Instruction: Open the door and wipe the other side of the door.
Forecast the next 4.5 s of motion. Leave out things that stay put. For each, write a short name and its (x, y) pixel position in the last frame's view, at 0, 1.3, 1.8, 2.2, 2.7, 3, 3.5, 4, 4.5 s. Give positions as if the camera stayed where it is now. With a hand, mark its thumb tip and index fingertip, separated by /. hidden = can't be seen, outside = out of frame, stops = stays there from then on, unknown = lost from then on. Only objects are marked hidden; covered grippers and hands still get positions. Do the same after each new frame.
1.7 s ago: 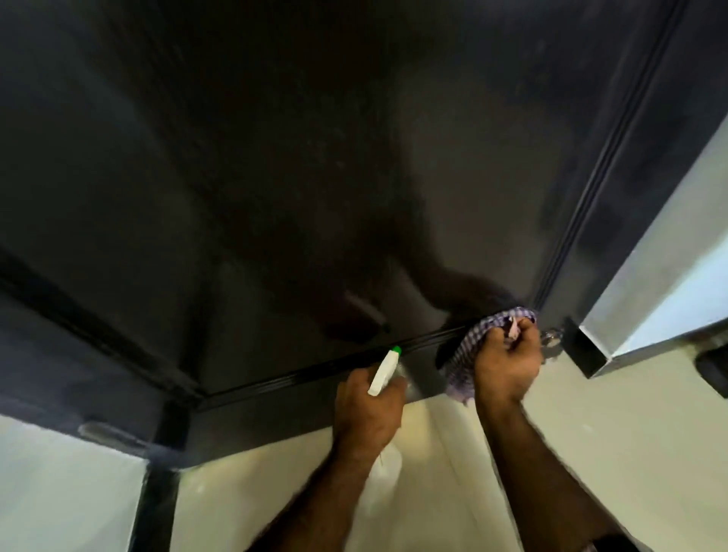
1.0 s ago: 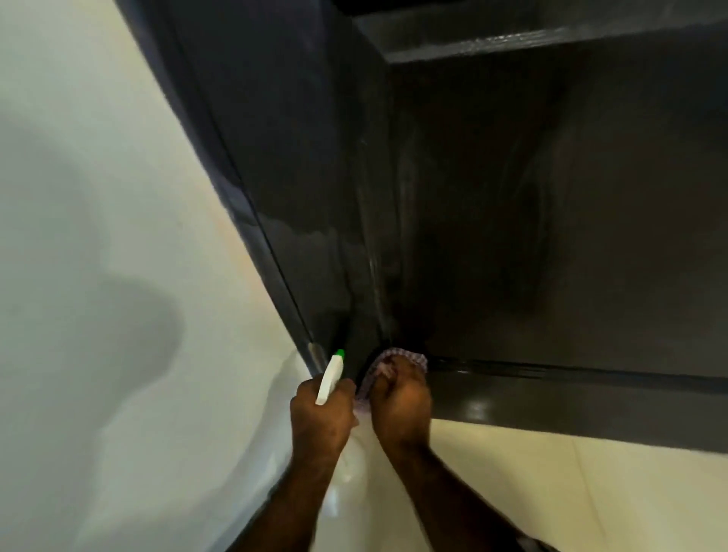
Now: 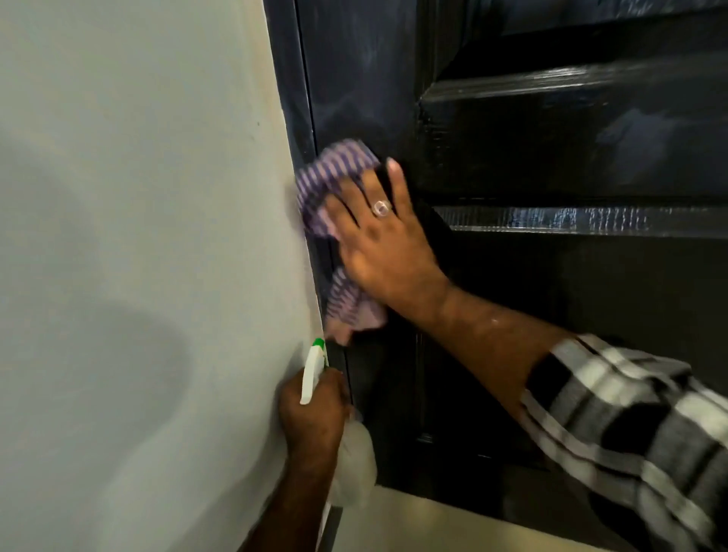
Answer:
white spray bottle with green nozzle: (345, 438) (571, 410) (572, 519) (639, 515) outside outside hidden hidden hidden
purple checkered cloth: (339, 211) outside (674, 499) (668, 439) outside outside hidden hidden hidden
left hand: (331, 373)/(337, 380) (603, 322)/(608, 334) (586, 467)/(596, 471) unknown
right hand: (352, 240)/(340, 200) outside (688, 478)/(674, 455) (675, 401)/(634, 419) outside outside unknown

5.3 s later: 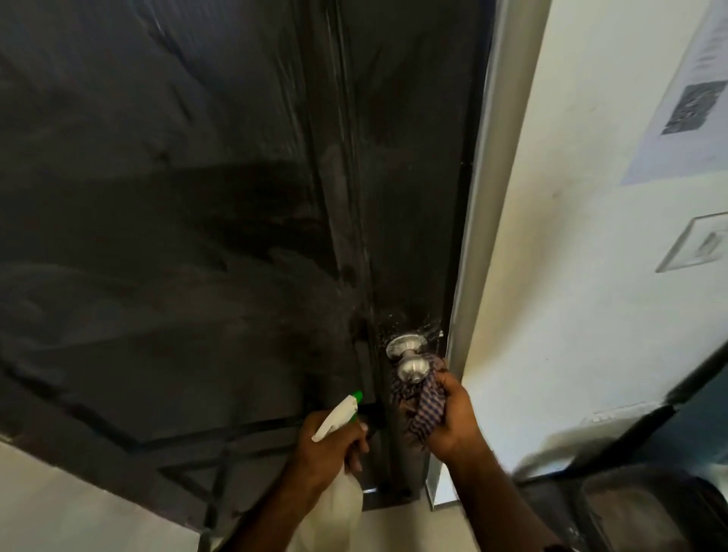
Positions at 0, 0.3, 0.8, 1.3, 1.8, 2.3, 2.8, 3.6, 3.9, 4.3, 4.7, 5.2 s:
white spray bottle with green nozzle: (339, 489) (332, 501) outside outside outside outside outside outside outside outside outside outside
purple checkered cloth: (423, 404) (426, 433) outside outside outside (198, 453) (181, 447) (204, 365) (110, 398) outside outside outside
dark wooden door with silver knob: (233, 239) (229, 237) (188, 293) (171, 282) stops
left hand: (361, 429)/(349, 418) (360, 451)/(356, 446) outside/(316, 551) outside outside (99, 517)/(94, 524) (112, 500)/(115, 502) (69, 506)/(67, 503) (29, 509)/(16, 495) outside outside outside
right hand: (432, 377)/(418, 367) (439, 398)/(421, 387) (413, 516)/(408, 481) outside outside (194, 496)/(199, 454) (194, 467)/(169, 438) (220, 413)/(199, 364) (147, 449)/(110, 398) (32, 363)/(9, 331) outside outside

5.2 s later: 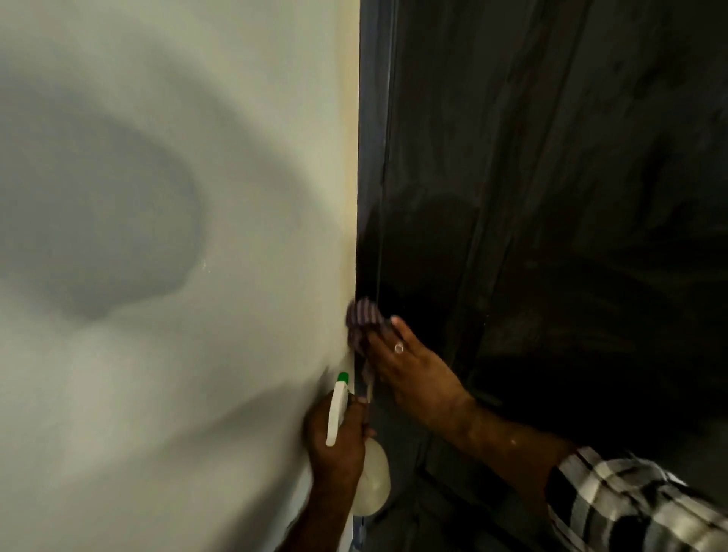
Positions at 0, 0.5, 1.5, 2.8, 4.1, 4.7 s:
white spray bottle with green nozzle: (364, 455) (408, 443) outside outside outside outside
purple checkered cloth: (364, 328) (490, 255) outside outside outside hidden
left hand: (357, 402)/(358, 413) (405, 379)/(409, 382) outside unknown
right hand: (404, 377)/(369, 340) (500, 310)/(500, 256) unknown

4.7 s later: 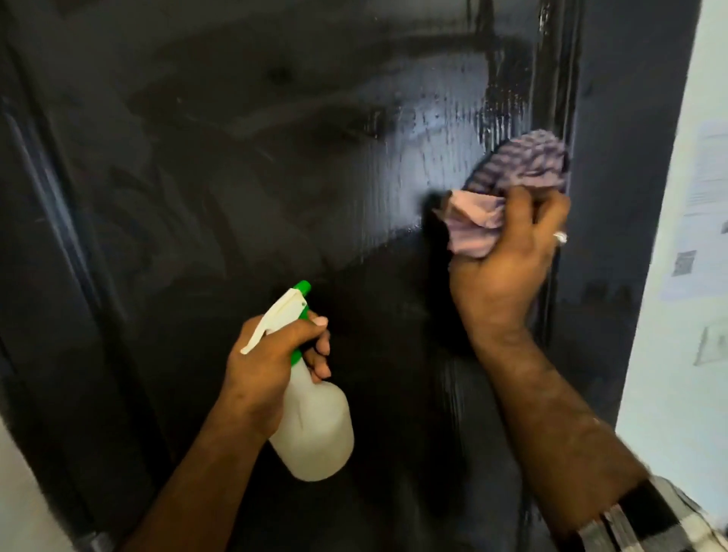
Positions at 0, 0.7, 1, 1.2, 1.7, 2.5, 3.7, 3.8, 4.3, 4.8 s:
white spray bottle with green nozzle: (307, 404) outside outside outside outside outside outside outside outside outside
purple checkered cloth: (504, 188) outside outside outside outside outside outside outside outside outside
dark wooden door with silver knob: (330, 262) (383, 378) (398, 397) (401, 403) (450, 445) (459, 547) (444, 529) (447, 517) (468, 501) (464, 479)
left hand: (322, 321)/(326, 327) (497, 535)/(484, 551) outside outside outside outside outside outside outside outside
right hand: (468, 222)/(495, 199) outside outside/(566, 540) outside/(573, 547) outside outside outside outside outside outside

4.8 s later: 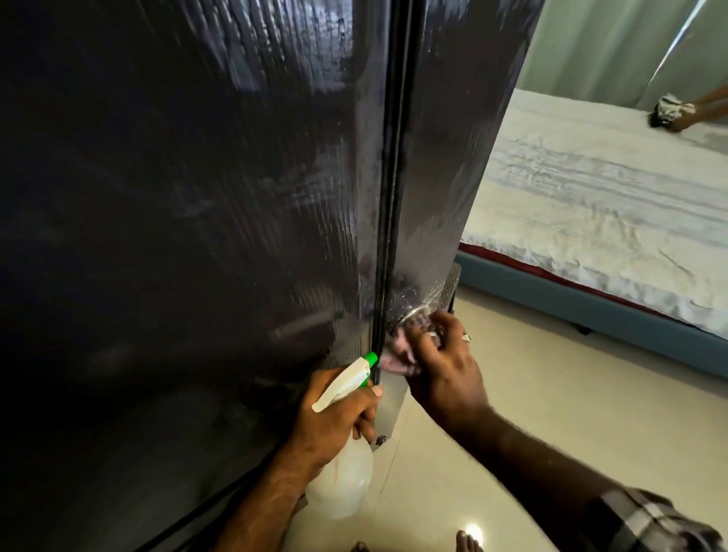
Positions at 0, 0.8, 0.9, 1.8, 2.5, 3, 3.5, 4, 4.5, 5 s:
white spray bottle with green nozzle: (342, 455) (341, 468) (342, 467) (388, 461) (417, 454) (409, 461) (369, 451) (307, 442) (297, 414) (332, 403)
purple checkered cloth: (409, 341) (433, 364) (436, 366) (437, 351) (457, 332) (411, 319) (394, 332) (360, 253) (376, 257) (386, 257)
dark wooden door with silver knob: (227, 256) (218, 259) (221, 258) (223, 263) (177, 265) (141, 267) (129, 255) (91, 240) (72, 228) (61, 232)
left hand: (377, 388)/(363, 374) (378, 397)/(362, 383) (380, 397)/(364, 383) (403, 387)/(392, 385) (415, 376)/(393, 375) (396, 390)/(380, 386) (369, 381)/(354, 382) (317, 370)/(303, 368) (305, 344)/(291, 341) (323, 330)/(303, 331)
right hand: (407, 360)/(411, 327) (440, 313)/(422, 324) (438, 314)/(420, 331) (447, 353)/(421, 319) (444, 312)/(443, 317) (409, 344)/(404, 303) (387, 291)/(382, 299) (337, 277)/(343, 271) (341, 271)/(352, 257) (362, 283)/(371, 277)

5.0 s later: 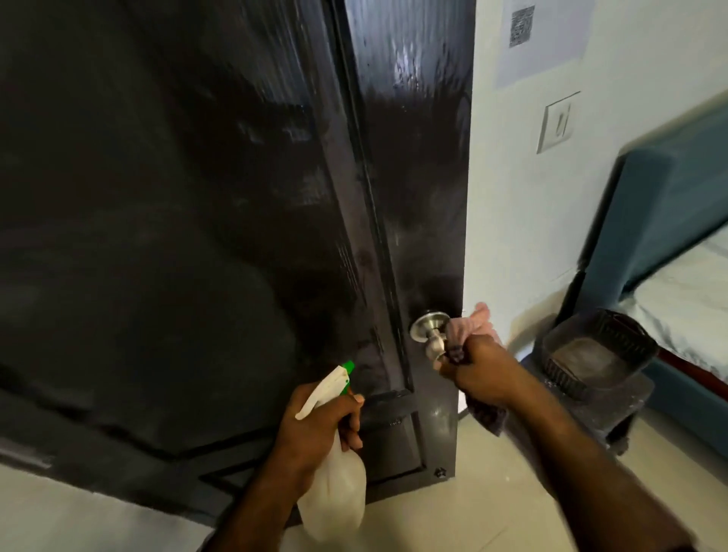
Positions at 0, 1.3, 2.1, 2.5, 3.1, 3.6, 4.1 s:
white spray bottle with green nozzle: (333, 469) (335, 475) (326, 415) (314, 424) (308, 429) (289, 433) (269, 428)
purple checkered cloth: (472, 347) (431, 348) (403, 316) (418, 320) (395, 315) (406, 315) (395, 304)
dark wooden door with silver knob: (227, 250) (214, 238) (211, 225) (212, 227) (213, 233) (195, 228) (178, 219)
left hand: (359, 395)/(345, 385) (359, 403)/(338, 392) (348, 346)/(333, 337) (337, 357)/(323, 351) (330, 360)/(317, 354) (313, 368)/(300, 363) (290, 373)/(278, 365)
right hand: (436, 363)/(445, 361) (420, 362)/(427, 313) (423, 296)/(409, 296) (404, 328)/(417, 295) (382, 313)/(400, 291) (402, 293)/(433, 287) (409, 271)/(411, 292)

